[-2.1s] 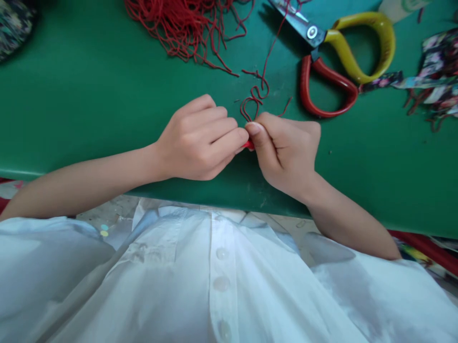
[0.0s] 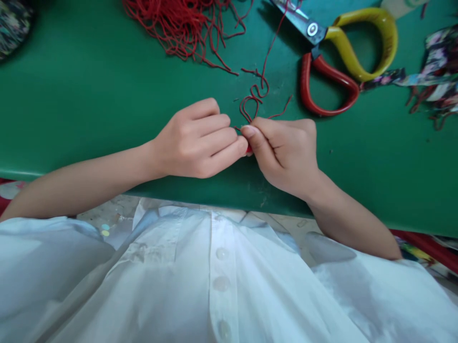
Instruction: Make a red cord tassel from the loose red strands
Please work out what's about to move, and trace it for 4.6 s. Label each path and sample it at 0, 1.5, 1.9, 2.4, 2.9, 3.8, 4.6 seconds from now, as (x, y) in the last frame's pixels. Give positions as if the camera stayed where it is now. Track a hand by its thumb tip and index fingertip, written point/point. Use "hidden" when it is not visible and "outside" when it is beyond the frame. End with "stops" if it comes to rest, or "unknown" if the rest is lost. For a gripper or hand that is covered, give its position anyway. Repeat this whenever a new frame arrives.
red cord tassel bundle: (248, 149) (245, 150) (246, 150) (241, 141) (232, 144) (227, 136) (236, 139)
left hand: (243, 152)/(226, 153) (241, 154)/(226, 150) (244, 151)/(224, 151) (250, 147)/(226, 152) (245, 145)/(226, 154) (238, 137)/(227, 144) (242, 142)/(235, 147)
right hand: (245, 126)/(250, 153) (243, 128)/(246, 145) (243, 129)/(246, 146) (249, 127)/(252, 146) (251, 130)/(251, 143) (247, 148)/(254, 156) unknown

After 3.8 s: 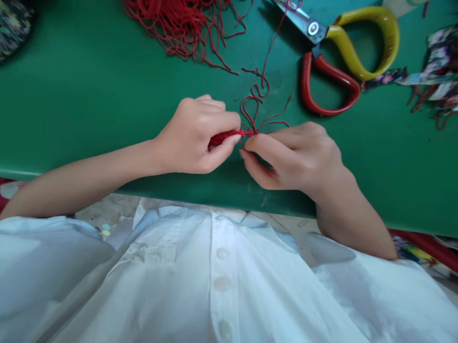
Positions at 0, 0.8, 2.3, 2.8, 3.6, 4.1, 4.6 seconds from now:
red cord tassel bundle: (228, 136) (237, 139) (231, 127) (242, 129) (251, 133) (250, 136) (229, 141)
left hand: (238, 137)/(227, 144) (242, 142)/(235, 147) (242, 126)/(228, 136) (240, 132)/(232, 135) (236, 133)/(234, 125) (252, 123)/(238, 136) (245, 149)/(235, 142)

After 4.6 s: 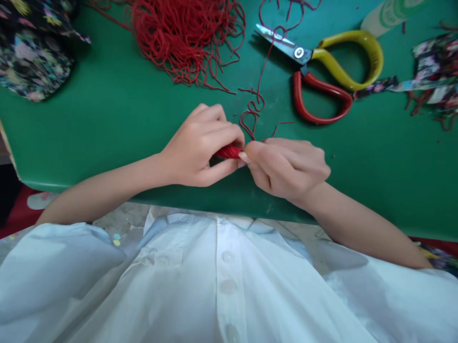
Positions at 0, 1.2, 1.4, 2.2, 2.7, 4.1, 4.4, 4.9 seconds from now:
red cord tassel bundle: (230, 152) (247, 160) (247, 160) (246, 152) (236, 147) (243, 151) (242, 151) (236, 152)
left hand: (245, 159)/(236, 152) (245, 159)/(232, 169) (241, 156)/(228, 165) (239, 148)/(223, 155) (249, 150)/(239, 162) (238, 152)/(232, 154) (254, 158)/(241, 168) (244, 155)/(240, 160)
right hand: (247, 151)/(243, 157) (245, 143)/(253, 165) (243, 146)/(251, 165) (242, 135)/(248, 158) (251, 142)/(254, 161) (248, 136)/(249, 154) (254, 143)/(252, 162) (248, 143)/(253, 160)

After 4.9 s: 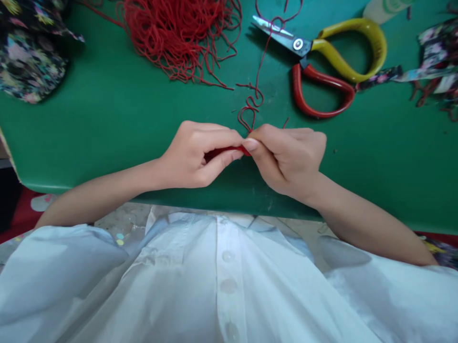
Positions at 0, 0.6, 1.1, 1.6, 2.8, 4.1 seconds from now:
red cord tassel bundle: (235, 150) (246, 157) (245, 153) stops
left hand: (243, 152)/(239, 157) (233, 154)/(231, 155) (233, 158)/(234, 151) (239, 161)/(233, 154) (239, 158)/(231, 156) (238, 160)/(230, 151)
right hand: (246, 139)/(252, 157) (240, 135)/(247, 161) (239, 134)/(241, 160) (248, 141)/(253, 156) (247, 142)/(254, 160) (244, 139)/(257, 159)

